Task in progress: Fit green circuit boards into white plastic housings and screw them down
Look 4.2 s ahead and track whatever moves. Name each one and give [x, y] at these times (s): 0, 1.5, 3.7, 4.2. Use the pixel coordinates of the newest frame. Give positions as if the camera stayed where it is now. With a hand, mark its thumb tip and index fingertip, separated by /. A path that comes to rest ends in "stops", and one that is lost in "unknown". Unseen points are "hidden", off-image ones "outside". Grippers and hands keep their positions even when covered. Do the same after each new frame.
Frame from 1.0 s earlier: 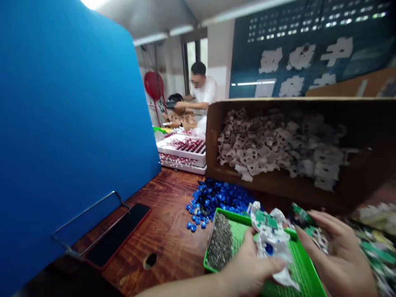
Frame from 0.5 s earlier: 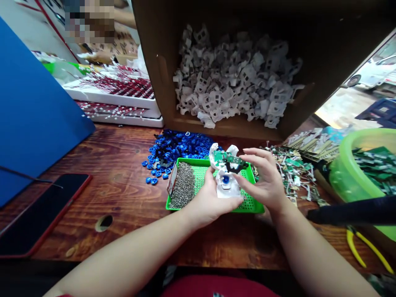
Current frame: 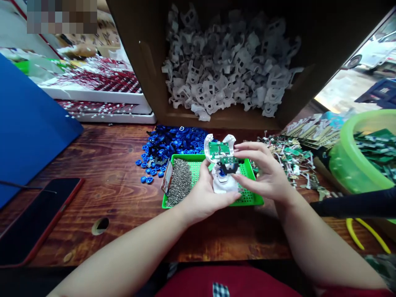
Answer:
white plastic housing with green board: [222, 165] [222, 164] [214, 167] [212, 166]
small green circuit board: [229, 163] [224, 173] [216, 174] [215, 175]
dark electric screwdriver: [358, 205] [358, 205] hidden [349, 142]
left hand: [242, 193]/[219, 157] [231, 175]/[227, 153] [229, 182]/[227, 174] [229, 182]/[227, 172]
right hand: [235, 176]/[234, 156] [238, 183]/[228, 171] unknown

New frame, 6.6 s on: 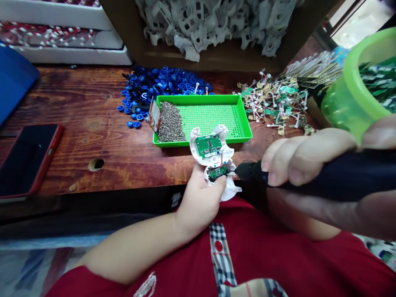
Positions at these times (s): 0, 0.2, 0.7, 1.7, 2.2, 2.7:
white plastic housing with green board: [213, 162] [211, 162] [199, 160] [201, 140] [267, 114] [265, 105]
small green circuit board: [217, 172] [214, 173] [202, 171] [205, 149] [273, 122] hidden
dark electric screwdriver: [331, 173] [335, 153] [318, 45] [331, 66] outside outside
left hand: [232, 174]/[222, 154] [227, 175]/[219, 158] [215, 174]/[207, 157] [223, 154]/[218, 139] [283, 124]/[285, 115] [279, 116]/[278, 108]

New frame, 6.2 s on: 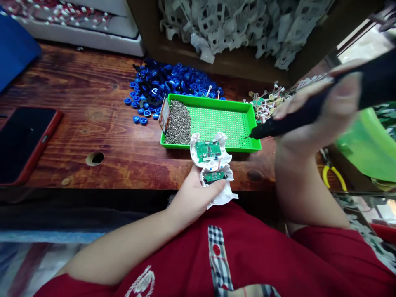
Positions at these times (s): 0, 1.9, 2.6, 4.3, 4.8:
white plastic housing with green board: [212, 166] [219, 171] [221, 174] [227, 177] [228, 182]
small green circuit board: [215, 176] [221, 182] [222, 185] [227, 187] [229, 193]
dark electric screwdriver: [331, 99] [324, 137] [324, 145] hidden [312, 153]
left hand: [229, 179]/[222, 161] [233, 185]/[225, 170] [235, 188]/[227, 169] [238, 192]/[231, 171] [239, 199]/[233, 172]

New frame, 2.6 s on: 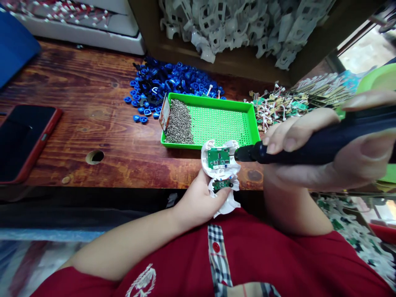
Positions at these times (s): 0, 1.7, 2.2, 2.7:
white plastic housing with green board: [221, 173] [227, 177] [228, 182] [228, 178]
small green circuit board: [223, 185] [227, 187] [229, 193] [228, 189]
dark electric screwdriver: [325, 144] hidden [313, 152] [334, 144]
left hand: [235, 188]/[227, 168] [238, 192]/[231, 170] [239, 198]/[233, 172] [239, 196]/[233, 173]

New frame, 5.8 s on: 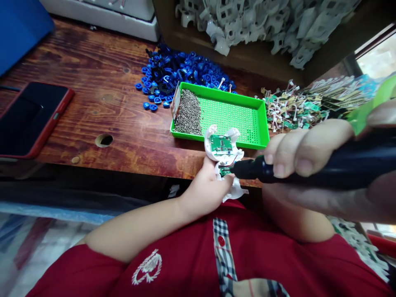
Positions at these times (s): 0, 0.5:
dark electric screwdriver: [325, 167] [353, 88]

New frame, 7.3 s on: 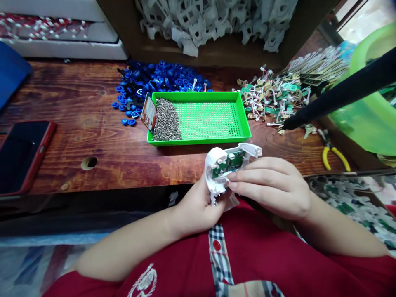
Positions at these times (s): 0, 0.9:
left hand: [234, 197]/[241, 177] [231, 199]/[236, 166]

